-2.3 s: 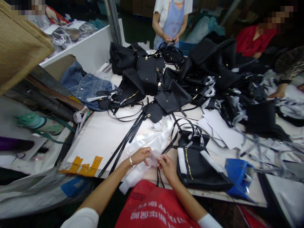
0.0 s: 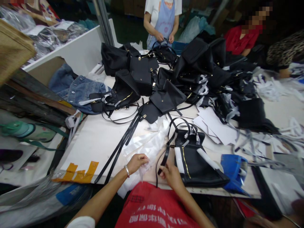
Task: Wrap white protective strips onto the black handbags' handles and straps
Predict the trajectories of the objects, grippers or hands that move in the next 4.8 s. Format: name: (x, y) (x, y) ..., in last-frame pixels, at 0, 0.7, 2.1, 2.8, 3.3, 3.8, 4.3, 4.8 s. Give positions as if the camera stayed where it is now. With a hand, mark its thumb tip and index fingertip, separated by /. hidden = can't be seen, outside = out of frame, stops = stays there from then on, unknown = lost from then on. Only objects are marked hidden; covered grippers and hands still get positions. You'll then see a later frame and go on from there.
translucent white protective sleeve: (136, 175) (140, 174) (152, 169) (164, 163) (167, 161) (154, 177) (156, 175) (156, 177)
translucent white protective sleeve: hidden hidden hidden hidden (150, 169) (155, 165) (145, 168) (144, 174)
left hand: (149, 161)/(148, 163) (154, 164)/(154, 162) (159, 162)/(158, 165) (169, 158)/(169, 160) (163, 156)/(163, 155) (152, 162)/(156, 152) (152, 156)/(152, 159) (159, 166)/(157, 164)
right hand: (162, 167)/(161, 166) (161, 158)/(160, 157) (168, 161)/(169, 161) (175, 160)/(176, 159) (170, 163)/(170, 157) (156, 162)/(158, 160) (159, 162)/(160, 159) (159, 163)/(160, 167)

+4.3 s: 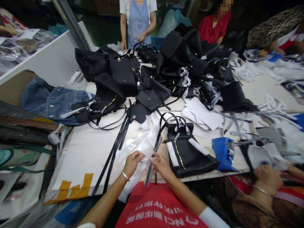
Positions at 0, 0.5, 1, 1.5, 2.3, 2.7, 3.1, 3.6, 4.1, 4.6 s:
translucent white protective sleeve: (138, 169) (138, 176) (135, 178) (134, 178) (140, 176) (140, 176) (141, 174) (145, 171) stops
left hand: (143, 156)/(144, 159) (151, 164)/(149, 162) (146, 165)/(145, 167) (144, 165)/(143, 167) (150, 165)/(148, 166) (150, 164)/(148, 165) (149, 161)/(150, 162) (152, 161)/(149, 163) (153, 161)/(149, 163) (155, 161)/(151, 163)
right hand: (151, 160)/(152, 157) (151, 161)/(153, 165) (154, 173)/(156, 172) (156, 170)/(157, 171) (160, 156)/(160, 158) (159, 156)/(159, 158) stops

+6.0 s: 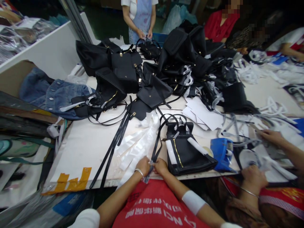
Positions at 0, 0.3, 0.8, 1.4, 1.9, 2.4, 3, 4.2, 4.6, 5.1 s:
black handbag with gold zipper and long straps: (188, 153) (188, 153) (191, 155) (199, 156) (206, 165) (207, 161) (212, 163) (217, 163) (230, 172) (228, 173)
translucent white protective sleeve: (148, 175) (148, 174) (153, 182) (227, 182) (200, 178) (178, 196) (178, 195) (181, 221) (189, 220) (190, 215)
translucent white protective sleeve: (144, 174) (143, 173) (149, 172) (170, 167) (188, 197) (172, 219) (175, 202) (179, 223) (186, 221) (186, 216)
left hand: (148, 164)/(149, 162) (149, 163)/(150, 164) (155, 149)/(157, 144) (152, 135)/(154, 131) (179, 179)/(184, 181) unknown
right hand: (151, 163)/(154, 163) (151, 162)/(153, 162) (166, 167)/(160, 163) (225, 177)/(213, 172) (206, 148)/(197, 144) (180, 164)/(170, 158) (181, 173)/(173, 173) (184, 169)/(173, 167) (193, 185)/(184, 187) (195, 166)/(187, 169)

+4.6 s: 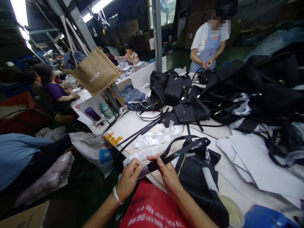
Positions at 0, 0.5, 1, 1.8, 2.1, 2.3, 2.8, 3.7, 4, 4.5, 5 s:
black handbag with gold zipper and long straps: (199, 179) (198, 182) (202, 182) (206, 178) (206, 175) (207, 173) (206, 170) (211, 168) stops
translucent white protective sleeve: (144, 172) (147, 173) (156, 171) (172, 162) (176, 158) (178, 158) (186, 154) (189, 153) (184, 154) (184, 157) (181, 162)
translucent white protective sleeve: (143, 174) (145, 174) (155, 172) (170, 163) (174, 159) (176, 159) (185, 155) (187, 155) (182, 155) (183, 158) (178, 163)
left hand: (142, 166)/(143, 170) (145, 166)/(145, 171) (156, 164)/(157, 167) (169, 158)/(167, 162) (173, 154)/(171, 158) (176, 154)/(175, 158) (184, 152)/(184, 153) (193, 148)/(190, 149) (188, 157)/(185, 166) (171, 161)/(174, 154) (183, 163)/(180, 172)
right hand: (159, 159)/(155, 159) (170, 153)/(165, 155) (169, 157)/(164, 160) (183, 152)/(177, 153) (187, 151)/(178, 149) (195, 150)/(186, 148) (201, 148)/(195, 148) (197, 151)/(192, 150) (199, 150)/(193, 149) (189, 151)/(184, 151) (192, 154)/(182, 151)

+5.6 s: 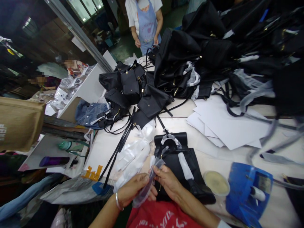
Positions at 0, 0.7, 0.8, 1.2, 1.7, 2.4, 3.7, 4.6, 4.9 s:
black handbag with gold zipper and long straps: (179, 170) (180, 168) (180, 168) (179, 167) (179, 165) (179, 165) (180, 162) stops
translucent white protective sleeve: (148, 183) (154, 164) (155, 163) (154, 162) (154, 163) (155, 163) (157, 161) (156, 167) (157, 168)
translucent white protective sleeve: (146, 188) (153, 167) (154, 166) (153, 165) (152, 166) (153, 165) (155, 163) (155, 169) (155, 170)
left hand: (150, 178)/(155, 184) (157, 170)/(158, 170) (157, 169)/(158, 170) (158, 166)/(157, 169) (156, 163)/(154, 168) (158, 158)/(158, 164) (163, 151)/(162, 159) (171, 148)/(170, 152) (174, 147)/(173, 151)
right hand: (156, 167)/(153, 170) (158, 162)/(157, 165) (158, 162)/(158, 164) (162, 158)/(162, 158) (165, 147)/(160, 145) (162, 148)/(160, 146) (175, 147)/(169, 147) (181, 146)/(176, 146) (181, 145)/(174, 143)

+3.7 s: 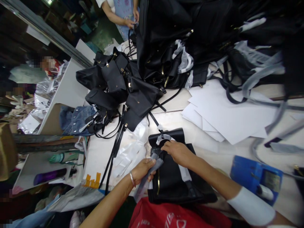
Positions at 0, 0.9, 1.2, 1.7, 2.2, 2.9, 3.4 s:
black handbag with gold zipper and long straps: (177, 170) (177, 169) (177, 169) (176, 170) (177, 171) (172, 179) (174, 176)
translucent white protective sleeve: (150, 172) (151, 178) (152, 178) (153, 178) (153, 175) (146, 186) (147, 182)
translucent white protective sleeve: (148, 175) (149, 181) (150, 181) (151, 180) (150, 178) (144, 191) (145, 187)
left hand: (155, 160)/(156, 168) (165, 153)/(165, 157) (169, 151)/(169, 154) (170, 147)/(172, 150) (170, 154)/(168, 156) (150, 182)/(151, 184) (150, 181)/(152, 181)
right hand: (170, 151)/(163, 152) (177, 150)/(171, 150) (177, 148)/(169, 147) (170, 146)/(166, 142) (170, 145)/(168, 143) (158, 155)/(157, 156) (158, 151)/(159, 152)

